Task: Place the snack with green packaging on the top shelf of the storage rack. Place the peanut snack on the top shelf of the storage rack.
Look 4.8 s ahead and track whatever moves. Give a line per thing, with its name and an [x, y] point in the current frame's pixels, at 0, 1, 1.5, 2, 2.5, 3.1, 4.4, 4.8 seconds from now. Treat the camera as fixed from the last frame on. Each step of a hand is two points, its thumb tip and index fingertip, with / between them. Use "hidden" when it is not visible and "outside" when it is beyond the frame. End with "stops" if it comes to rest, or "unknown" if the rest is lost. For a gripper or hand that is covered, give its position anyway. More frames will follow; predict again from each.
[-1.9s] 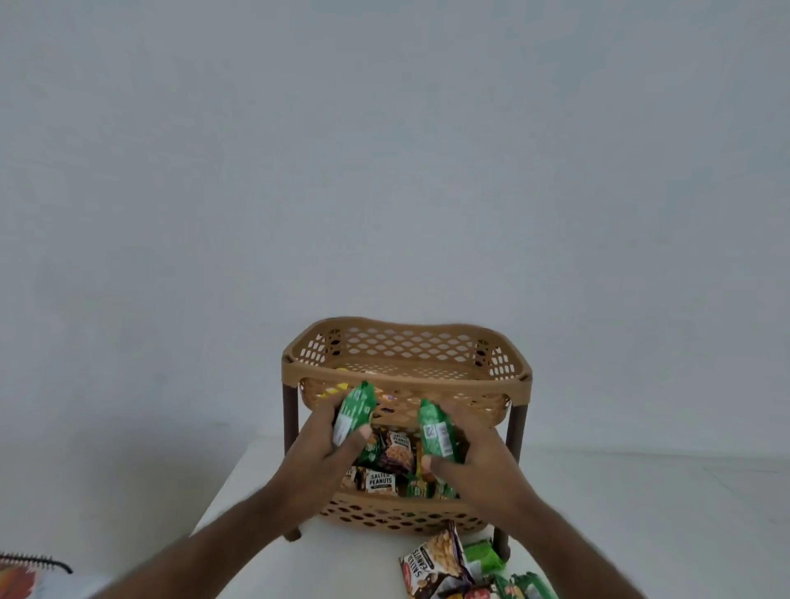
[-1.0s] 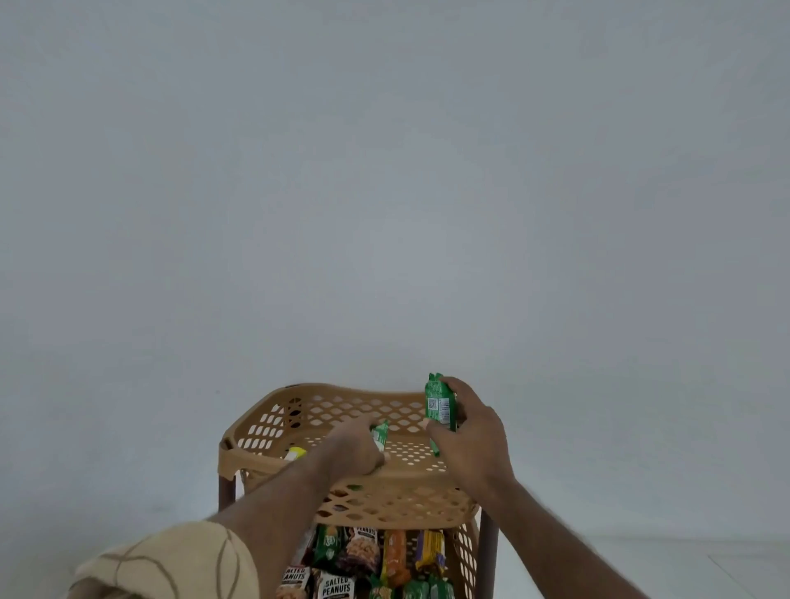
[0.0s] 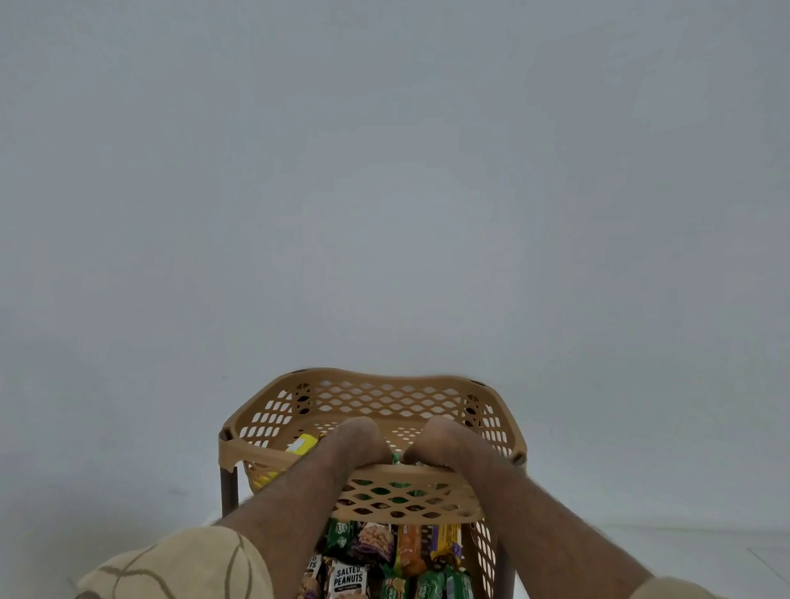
dark green snack packet: [394, 461] hidden hidden hidden hidden hidden [375, 470] [375, 470]
salted peanuts bag: outside outside outside outside outside outside [307, 370] [314, 397]
salted peanuts bag: hidden hidden outside outside outside outside [433, 458] [430, 461]
left hand: [385, 463]/[374, 458] [391, 468]/[388, 487] outside outside outside outside [310, 379]/[297, 364] [312, 396]/[295, 378]
right hand: [404, 456]/[419, 454] [497, 491]/[494, 489] outside outside outside outside [450, 440]/[450, 444] [452, 449]/[450, 454]

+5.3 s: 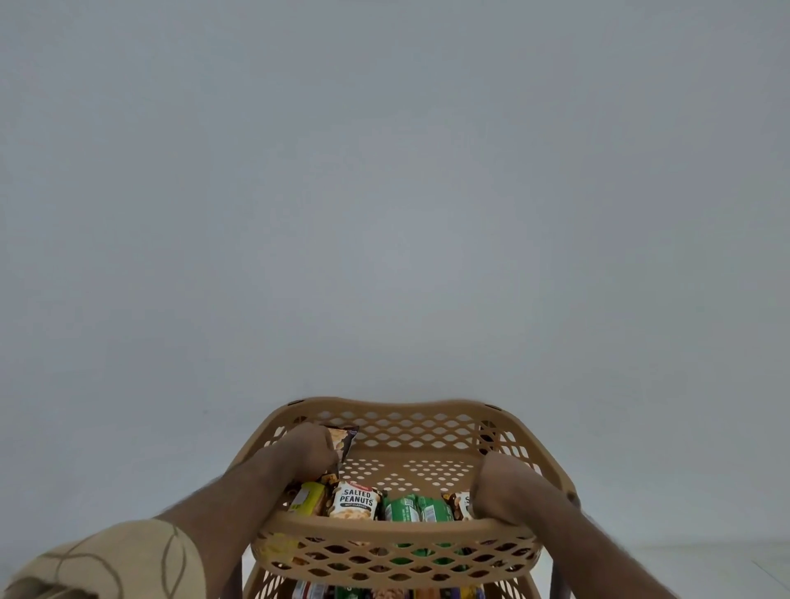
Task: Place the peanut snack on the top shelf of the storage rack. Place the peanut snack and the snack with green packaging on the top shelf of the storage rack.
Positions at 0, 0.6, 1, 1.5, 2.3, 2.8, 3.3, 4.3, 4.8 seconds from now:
salted peanuts bag: [333, 450] [322, 454] [318, 447] stops
salted peanuts bag: outside outside outside outside outside outside outside [359, 430] [370, 421]
dark green snack packet: outside outside outside outside outside outside outside [462, 440] [432, 440]
left hand: [335, 450]/[323, 463] [328, 432]/[328, 438] [307, 457]/[307, 475] outside outside outside outside [356, 443]/[360, 398] [371, 429]/[372, 400]
right hand: [478, 496]/[479, 497] [488, 481]/[483, 491] [491, 432]/[487, 438] outside outside outside outside [448, 453]/[460, 388] [425, 454]/[425, 405]

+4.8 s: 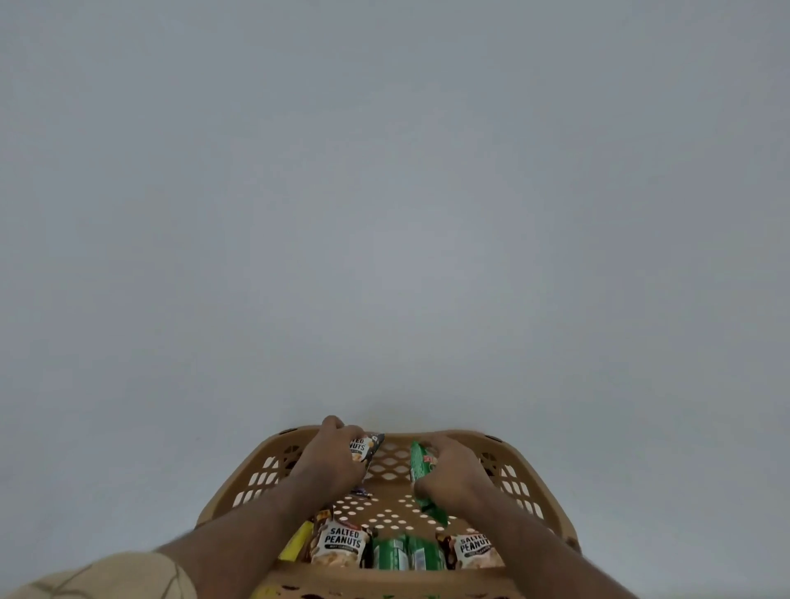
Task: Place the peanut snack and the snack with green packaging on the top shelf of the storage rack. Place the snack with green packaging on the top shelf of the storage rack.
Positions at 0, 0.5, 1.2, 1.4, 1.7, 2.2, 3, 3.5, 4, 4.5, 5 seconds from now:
salted peanuts bag: [360, 453] [368, 488] [373, 497] [369, 499] [362, 490] stops
dark green snack packet: [425, 475] [407, 498] [402, 503] [413, 512] stops
dark green snack packet: outside outside outside outside outside outside outside outside outside outside [439, 489]
dark green snack packet: outside outside outside outside outside outside outside outside outside outside [559, 483]
left hand: [362, 462]/[365, 430] [382, 487]/[364, 459] [384, 491]/[362, 463] [375, 464]/[351, 446] [359, 449]/[348, 443] outside/[488, 589] outside outside outside outside [472, 518]/[450, 465]
right hand: [417, 491]/[419, 436] [405, 495]/[408, 485] [391, 485]/[406, 484] [417, 469]/[418, 469] [436, 460]/[427, 462] outside outside outside outside outside [554, 483]/[574, 439]

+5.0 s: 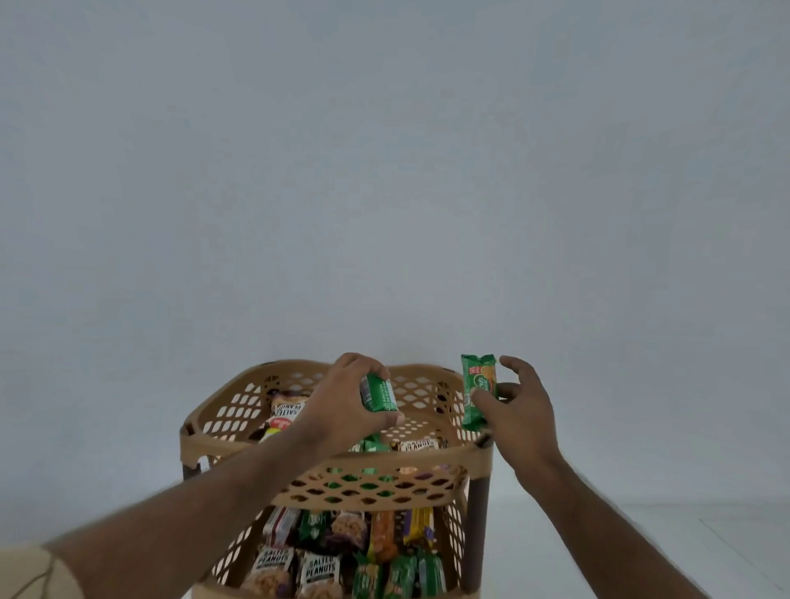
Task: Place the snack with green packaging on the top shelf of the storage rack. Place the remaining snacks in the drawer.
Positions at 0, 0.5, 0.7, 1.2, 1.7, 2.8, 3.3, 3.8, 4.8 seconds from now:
dark green snack packet: [378, 393] [402, 401] [403, 410] [398, 412] [399, 418] [399, 418] hidden hidden hidden
dark green snack packet: [478, 390] [431, 405] [426, 415] [424, 416] [425, 421] [425, 421] hidden hidden hidden
left hand: [405, 415]/[390, 376] [401, 423]/[411, 383] [404, 431]/[411, 391] [404, 428]/[400, 382] [384, 393]/[378, 349] outside outside outside outside
right hand: [476, 391]/[497, 359] [435, 395]/[437, 385] [432, 402]/[432, 404] [429, 392]/[427, 386] [437, 363]/[443, 353] outside outside unknown

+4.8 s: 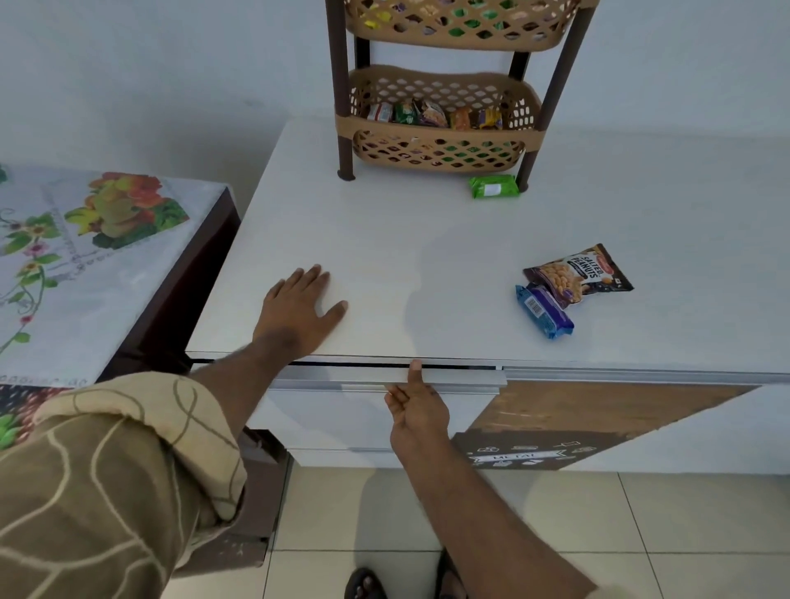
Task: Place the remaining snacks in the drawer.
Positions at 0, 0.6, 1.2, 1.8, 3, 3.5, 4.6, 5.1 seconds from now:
salted peanuts bag: [578, 274] [578, 274] [578, 274] [578, 274] [545, 272] [458, 260] [380, 401] [348, 411]
blue and purple snack packet: [544, 310] [544, 310] [544, 310] [544, 310] [507, 305] [376, 301] [302, 419] [295, 438]
white drawer: [358, 405] [357, 431] [356, 480] [337, 458] stops
left hand: [340, 300]/[323, 271] [342, 301]/[324, 271] [341, 303]/[322, 271] [341, 301]/[323, 271] [518, 320]/[503, 276] [394, 321]/[376, 282] [289, 441]/[306, 404] [298, 421]/[307, 404]
right hand: [409, 362]/[408, 378] [412, 395]/[410, 411] [431, 437]/[407, 471] [467, 347]/[457, 361] [568, 287]/[551, 250] [468, 270]/[465, 252] [388, 406]/[384, 406] [346, 397]/[360, 402]

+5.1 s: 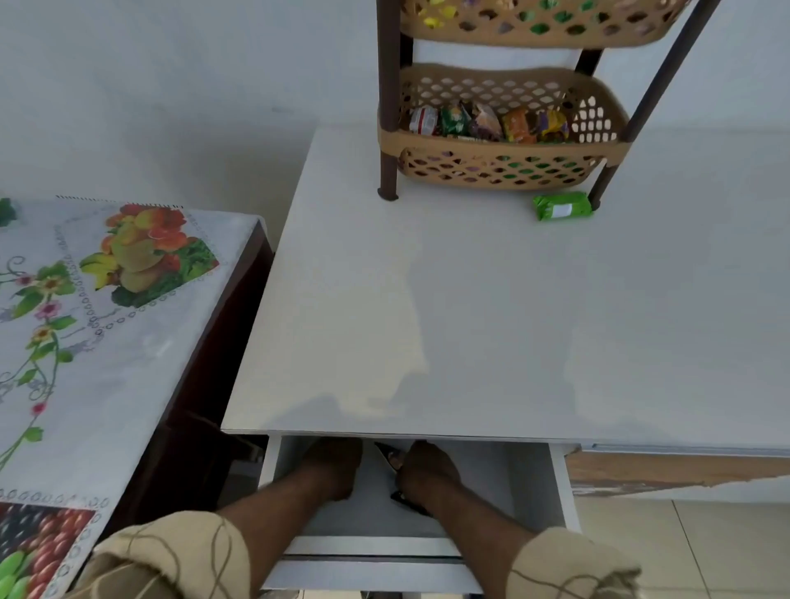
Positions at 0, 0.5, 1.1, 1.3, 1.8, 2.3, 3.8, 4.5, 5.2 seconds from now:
salted peanuts bag: [399, 472] [377, 491] stops
lime green snack packet: [563, 206] [563, 206] [563, 206] [563, 206] [563, 206] [563, 206] [475, 296] [426, 495] [412, 489]
left hand: [344, 487]/[352, 462] [333, 508]/[344, 477] [327, 478]/[334, 469] [340, 483]/[349, 477] [394, 336]/[414, 329] [391, 297]/[358, 258] [392, 295]/[360, 258] [386, 316]/[358, 274] [386, 316]/[359, 274]
right hand: [396, 458]/[411, 459] [383, 501]/[382, 484] [418, 490]/[400, 483] [429, 480]/[412, 462] [476, 404]/[440, 391] [503, 290]/[501, 283] [466, 307]/[485, 295] [413, 491]/[424, 473] [407, 473]/[421, 472]

